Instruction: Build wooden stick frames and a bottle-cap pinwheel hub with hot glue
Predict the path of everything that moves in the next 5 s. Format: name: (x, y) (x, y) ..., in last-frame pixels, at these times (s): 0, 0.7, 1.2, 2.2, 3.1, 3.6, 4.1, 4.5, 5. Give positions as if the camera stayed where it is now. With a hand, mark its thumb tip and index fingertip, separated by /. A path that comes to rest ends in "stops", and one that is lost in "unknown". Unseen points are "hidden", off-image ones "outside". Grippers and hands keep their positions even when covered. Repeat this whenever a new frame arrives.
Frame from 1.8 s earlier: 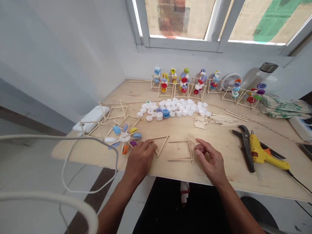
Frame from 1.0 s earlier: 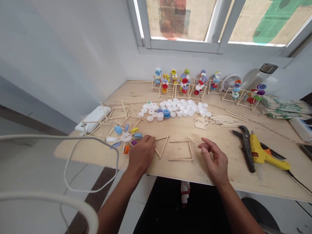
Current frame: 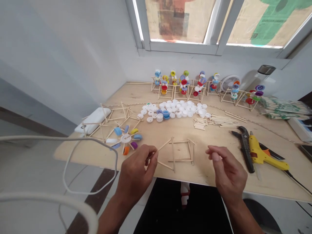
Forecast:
small triangular wooden stick frame: (167, 155) (182, 187) (183, 188) (186, 179) (159, 164) (161, 163) (168, 153) (176, 142) (178, 142)
wooden stick frame with two rails: (187, 151) (187, 151) (187, 151) (187, 151) (188, 151) (189, 150) (209, 146) (212, 145) (212, 145)
left hand: (156, 155)/(157, 156) (174, 195)/(181, 198) (175, 200)/(186, 189) (180, 199)/(189, 187) (151, 158)/(155, 155) (153, 156)/(157, 156) (162, 147)/(163, 146) (171, 138)/(172, 136) (176, 138)/(175, 134)
right hand: (213, 156)/(208, 149) (196, 175)/(197, 194) (195, 178)/(184, 180) (192, 168)/(185, 172) (196, 160)/(194, 152) (196, 154)/(194, 156) (216, 149)/(214, 150) (224, 150)/(222, 148) (265, 154)/(263, 148)

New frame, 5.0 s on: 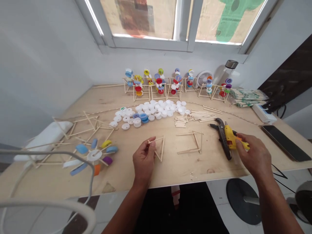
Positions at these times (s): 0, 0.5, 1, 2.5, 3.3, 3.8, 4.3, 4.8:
yellow hot glue gun: (233, 138) (232, 138) (255, 136) (176, 150) stops
right hand: (238, 141)/(236, 135) (240, 146)/(235, 136) (243, 146)/(239, 139) (174, 155)/(176, 155) stops

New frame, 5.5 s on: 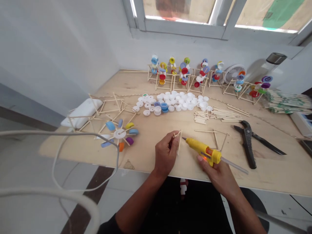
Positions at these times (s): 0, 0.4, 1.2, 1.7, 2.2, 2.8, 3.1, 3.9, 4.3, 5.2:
yellow hot glue gun: (205, 151) (202, 162) (201, 163) (201, 163) (201, 162) (202, 162) (201, 162) (201, 162) (210, 162) (252, 150)
right hand: (199, 156)/(196, 154) (198, 167)/(198, 168) (197, 168)/(197, 168) (197, 169)/(198, 170) (197, 167)/(195, 165) (197, 167)/(196, 166) (197, 167)/(196, 167) (197, 167)/(198, 169) (203, 167)/(201, 164) unknown

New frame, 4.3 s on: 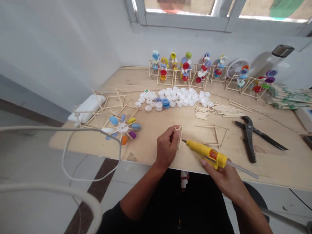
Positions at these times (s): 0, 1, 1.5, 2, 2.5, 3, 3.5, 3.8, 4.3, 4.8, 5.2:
wooden stick frame with two rails: (215, 136) (215, 136) (215, 136) (215, 136) (215, 136) (214, 136) (216, 137) (213, 138) (206, 139) (205, 140) (204, 139)
yellow hot glue gun: (209, 155) (252, 145) (270, 141) (263, 141) (266, 145) stops

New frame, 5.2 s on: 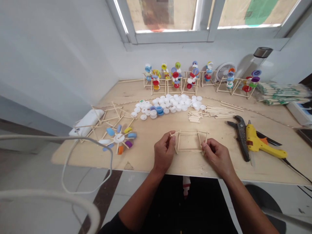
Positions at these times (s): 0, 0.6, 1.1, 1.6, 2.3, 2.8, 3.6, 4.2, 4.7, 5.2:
right hand: (203, 144)/(206, 152) (203, 143)/(205, 150) (203, 143)/(205, 151) (212, 149)/(211, 142) (187, 153)/(186, 157) (184, 150)/(186, 155) (184, 153)/(182, 154) (199, 125)/(197, 127) (190, 133)/(188, 134) (189, 134)/(187, 135)

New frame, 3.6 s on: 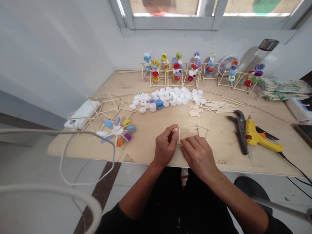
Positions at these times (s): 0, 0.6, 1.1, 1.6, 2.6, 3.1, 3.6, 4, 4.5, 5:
left hand: (177, 134)/(178, 126) (178, 134)/(178, 126) (177, 134)/(178, 127) (177, 134)/(178, 126) (179, 135)/(180, 126) (180, 136)/(180, 126) (180, 136)/(180, 125) (180, 136)/(179, 126) (179, 140)/(177, 127) (178, 141)/(176, 129)
right hand: (184, 146)/(182, 147) (199, 118)/(197, 120) (190, 127)/(188, 128) (189, 127)/(187, 128) (191, 119)/(190, 122) (210, 134)/(204, 127) (205, 140)/(205, 127) (204, 140)/(204, 128) (205, 140)/(206, 129) (206, 141)/(204, 138)

